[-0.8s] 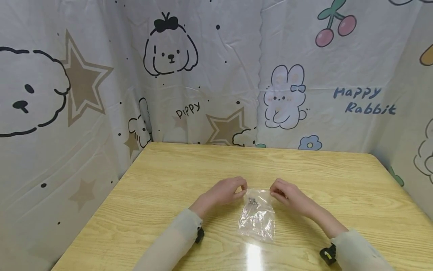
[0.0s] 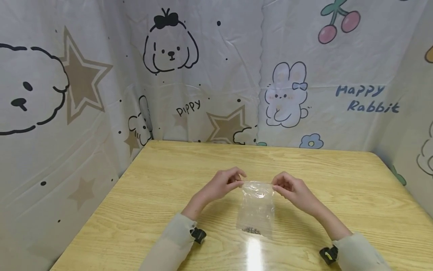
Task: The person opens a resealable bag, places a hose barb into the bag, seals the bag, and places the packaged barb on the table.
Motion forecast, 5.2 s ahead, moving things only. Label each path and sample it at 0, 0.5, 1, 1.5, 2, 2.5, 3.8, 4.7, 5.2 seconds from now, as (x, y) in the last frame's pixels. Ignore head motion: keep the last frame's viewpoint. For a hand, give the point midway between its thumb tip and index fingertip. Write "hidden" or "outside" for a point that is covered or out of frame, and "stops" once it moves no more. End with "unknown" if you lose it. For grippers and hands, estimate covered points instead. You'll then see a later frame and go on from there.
clear resealable bag with small metal parts: (256, 209) (258, 198) (259, 197) (260, 197) (261, 199) (261, 199) (262, 206) (260, 201) (261, 203)
left hand: (243, 179) (245, 174) (245, 175) (245, 177) (247, 178) (248, 179) (253, 183) (249, 179) (247, 183)
right hand: (271, 184) (271, 177) (271, 178) (273, 180) (270, 181) (268, 180) (256, 185) (273, 184) (278, 189)

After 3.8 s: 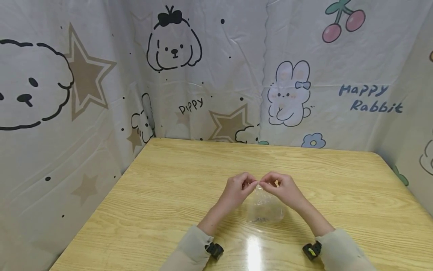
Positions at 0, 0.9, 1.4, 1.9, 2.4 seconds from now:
right hand: (258, 183) (276, 183) (281, 188) (278, 191) (274, 185)

